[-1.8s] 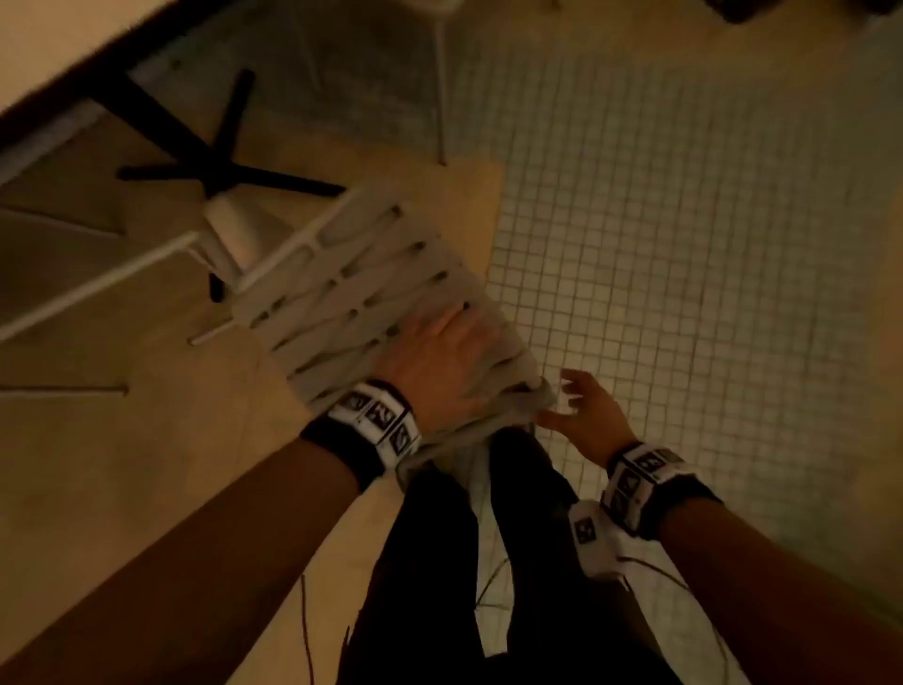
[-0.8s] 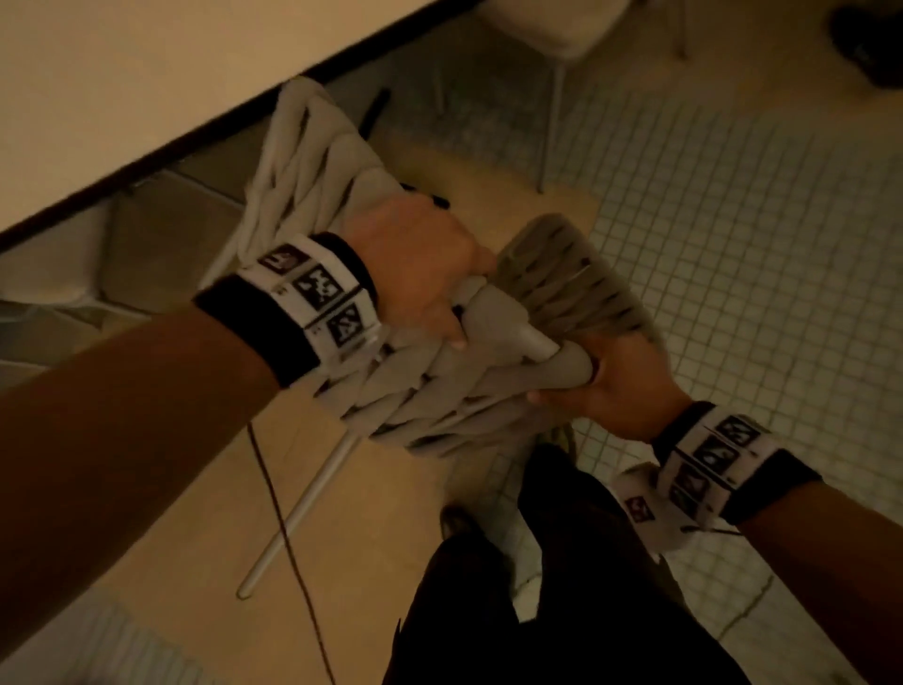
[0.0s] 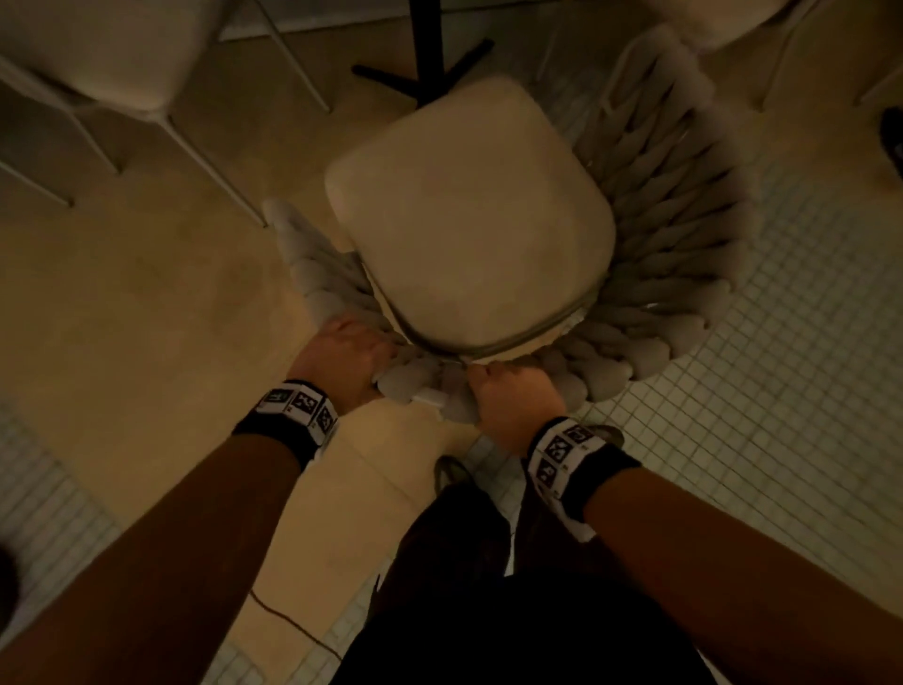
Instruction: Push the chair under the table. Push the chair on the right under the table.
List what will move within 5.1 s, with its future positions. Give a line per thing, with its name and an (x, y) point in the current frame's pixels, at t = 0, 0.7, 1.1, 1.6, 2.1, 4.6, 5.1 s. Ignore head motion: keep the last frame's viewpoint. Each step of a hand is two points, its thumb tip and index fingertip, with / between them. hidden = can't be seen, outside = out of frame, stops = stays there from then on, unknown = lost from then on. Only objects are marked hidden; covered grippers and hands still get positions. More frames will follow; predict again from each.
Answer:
gray woven chair with cushion: (494, 247) (467, 255) (471, 259) (477, 256) (472, 261) (433, 273) (433, 273)
left hand: (392, 402)/(384, 373) (547, 449)/(523, 376) (509, 435)/(503, 390) (428, 437)/(431, 385) (469, 434)/(456, 395) unknown
right hand: (476, 401)/(477, 375) (625, 409)/(603, 342) (581, 414)/(588, 377) (498, 433)/(514, 399) (514, 439)/(518, 405) unknown

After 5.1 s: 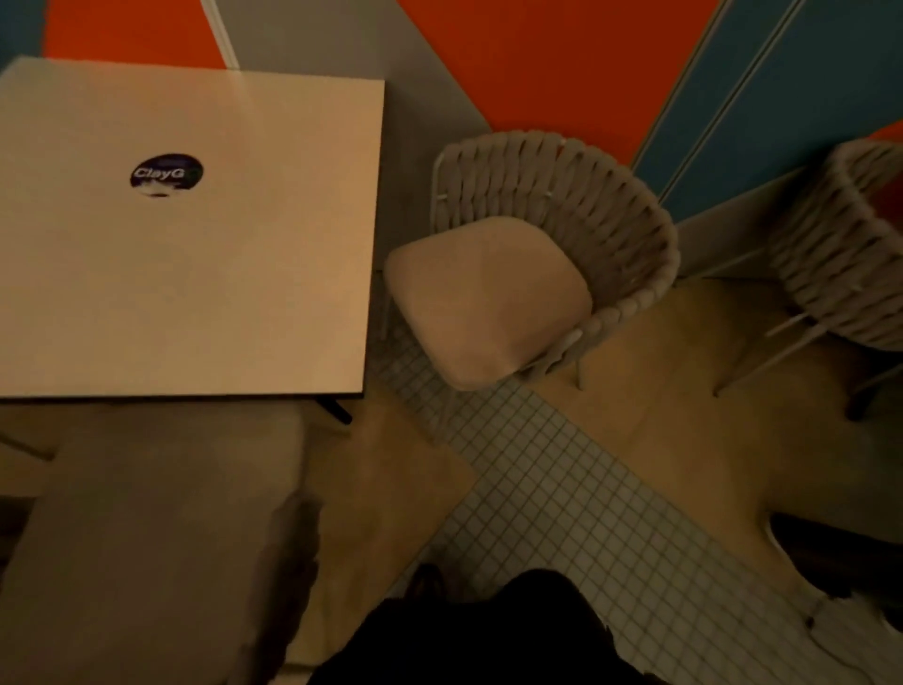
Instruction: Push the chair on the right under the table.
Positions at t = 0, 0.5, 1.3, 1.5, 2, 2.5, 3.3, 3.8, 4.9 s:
gray woven chair with pinkish cushion: (522, 275) (522, 275) (515, 269) (499, 258) (493, 238) (492, 241) (453, 224) (454, 217) (459, 241)

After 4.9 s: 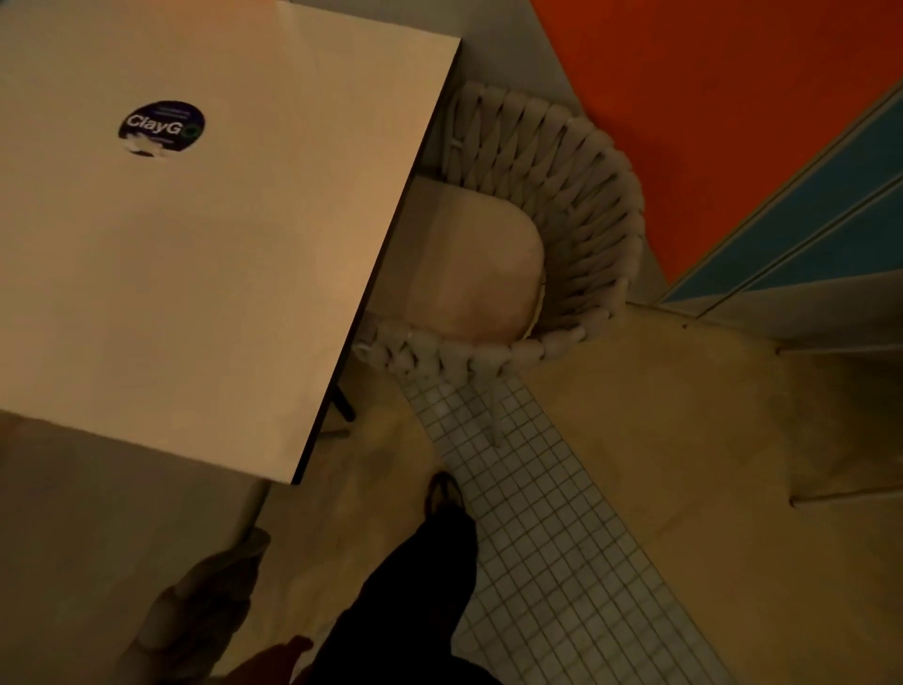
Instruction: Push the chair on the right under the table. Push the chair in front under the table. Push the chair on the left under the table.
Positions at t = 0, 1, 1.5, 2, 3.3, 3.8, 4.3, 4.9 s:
gray woven chair with cushion: (127, 572) (127, 572) (127, 572) (127, 572) hidden (217, 517) stops

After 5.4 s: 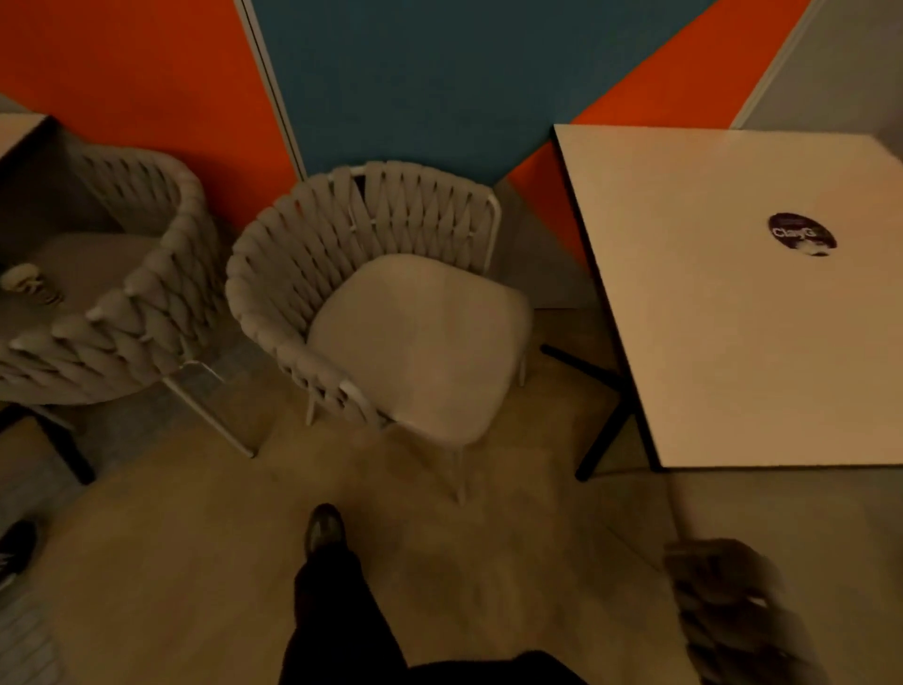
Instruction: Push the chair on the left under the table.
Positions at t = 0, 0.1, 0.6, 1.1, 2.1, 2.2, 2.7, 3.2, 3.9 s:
gray woven chair with gap in weave: (388, 318) (388, 318) (388, 318) (386, 306) (419, 283) (417, 285) (420, 286) (465, 286) (485, 284)

